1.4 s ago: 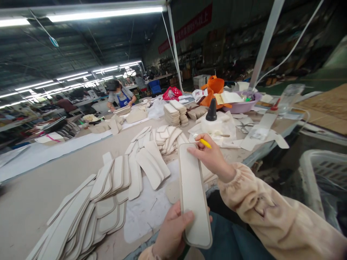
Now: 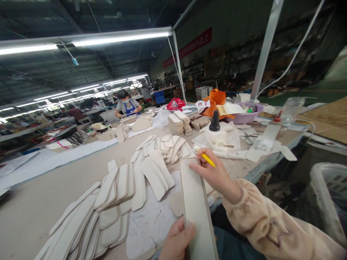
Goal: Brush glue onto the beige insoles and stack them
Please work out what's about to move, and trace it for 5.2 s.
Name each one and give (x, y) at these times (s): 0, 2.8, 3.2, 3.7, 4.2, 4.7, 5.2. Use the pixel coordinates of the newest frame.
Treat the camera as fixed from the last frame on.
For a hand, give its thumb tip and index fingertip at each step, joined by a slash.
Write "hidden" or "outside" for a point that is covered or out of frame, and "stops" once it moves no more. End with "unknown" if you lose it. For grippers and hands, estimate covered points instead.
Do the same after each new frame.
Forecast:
yellow-handled glue brush: (207, 158) (229, 189) (210, 194) (191, 195) (212, 180) (205, 187) (202, 190)
left hand: (195, 223)/(204, 220) outside/(138, 252) (181, 217)/(170, 194) (180, 214)/(168, 192) stops
right hand: (191, 165)/(198, 158) (224, 187)/(216, 184) (204, 190)/(197, 194) (185, 190)/(182, 199) (205, 177)/(204, 182) (196, 182)/(197, 190) (194, 189)/(195, 195)

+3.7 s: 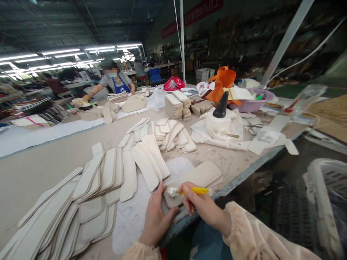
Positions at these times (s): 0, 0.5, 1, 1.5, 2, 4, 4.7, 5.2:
yellow-handled glue brush: (191, 191) (214, 174) (209, 184) (203, 184) (231, 164) (263, 183) (235, 162) (224, 164)
white insole strip: hidden hidden hidden hidden hidden (142, 177) (197, 178) (194, 180)
left hand: (175, 207)/(162, 183) (173, 204)/(160, 182) (174, 206)/(161, 183) (174, 206)/(161, 182) (173, 204)/(161, 183) (135, 188)/(137, 183) (173, 196)/(167, 205) (172, 197)/(168, 205)
right hand: (184, 186)/(179, 194) (207, 170)/(205, 175) (199, 178)/(198, 186) (194, 183)/(194, 190) (224, 163)/(223, 168) (249, 179)/(244, 171) (219, 162)/(227, 159) (212, 165)/(218, 164)

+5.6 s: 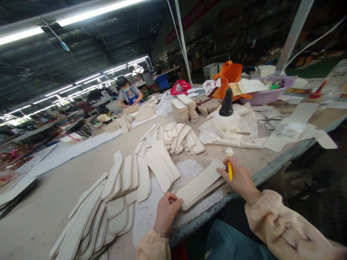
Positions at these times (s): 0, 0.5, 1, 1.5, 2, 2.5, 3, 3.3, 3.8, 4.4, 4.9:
yellow-handled glue brush: (230, 166) (215, 186) (227, 173) (231, 170) (238, 168) (227, 189) (222, 192) (224, 191) (221, 190) stops
beige insole: (205, 191) (205, 191) (205, 191) (206, 187) (205, 180) (181, 195) (173, 208) (175, 203) (172, 203) (171, 197) (173, 196)
white insole strip: (201, 183) (198, 186) (199, 184) (202, 184) (197, 177) (177, 184) (174, 197) (174, 194) (175, 194) (170, 192) (172, 191)
left hand: (181, 200)/(177, 202) (183, 197)/(176, 190) (181, 196)/(176, 190) (180, 197)/(176, 196) (175, 178)/(170, 174) (137, 162)/(135, 155) (146, 187)/(144, 182) (147, 188)/(143, 182) (147, 186)/(144, 180) (144, 186)/(141, 179) (143, 187)/(142, 179)
right hand: (219, 168)/(224, 165) (209, 192)/(209, 184) (219, 180)/(220, 172) (224, 174)/(224, 168) (227, 175)/(230, 167) (208, 194)/(217, 187) (207, 197)/(215, 189) (207, 194)/(215, 189) stops

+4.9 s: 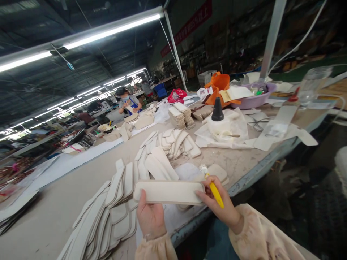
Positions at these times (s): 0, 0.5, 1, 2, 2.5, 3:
left hand: (144, 189)/(143, 183) (141, 189)/(143, 183) (141, 190)/(142, 184) (142, 191)/(143, 185) (146, 192)/(149, 184) (163, 193)/(158, 186)

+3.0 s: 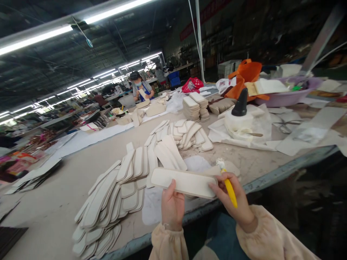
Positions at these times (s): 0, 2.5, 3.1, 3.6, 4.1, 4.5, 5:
yellow-handled glue brush: (228, 184) (246, 183) (204, 182) (219, 174) (238, 173) (200, 192) (206, 181)
right hand: (211, 185)/(220, 182) (239, 178)/(230, 175) (200, 177)/(197, 183) (212, 171)/(212, 177) (231, 170)/(229, 172) (196, 188)/(196, 194) (201, 179)/(200, 186)

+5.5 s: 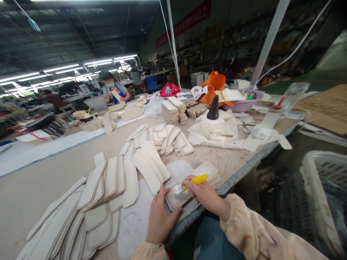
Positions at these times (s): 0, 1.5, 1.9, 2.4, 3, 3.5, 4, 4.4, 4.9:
yellow-handled glue brush: (192, 183) (209, 187) (202, 186) (208, 189) (216, 190) (225, 193) (229, 188) (232, 166) (219, 164)
white insole strip: hidden hidden hidden hidden hidden (147, 170) (145, 180) (192, 185) (193, 183)
left hand: (177, 208)/(162, 184) (175, 203)/(163, 184) (176, 205)/(162, 184) (176, 205)/(162, 184) (173, 208)/(162, 189) (158, 191)/(156, 184) (140, 192)/(139, 188) (166, 194)/(164, 194) (171, 198)/(171, 203)
right hand: (186, 180)/(186, 187) (204, 185)/(206, 188) (196, 185)/(195, 192) (205, 184)/(205, 188) (206, 192)/(200, 185) (215, 192)/(211, 186) (220, 185)/(215, 178) (223, 166)/(224, 161) (210, 167)/(211, 161)

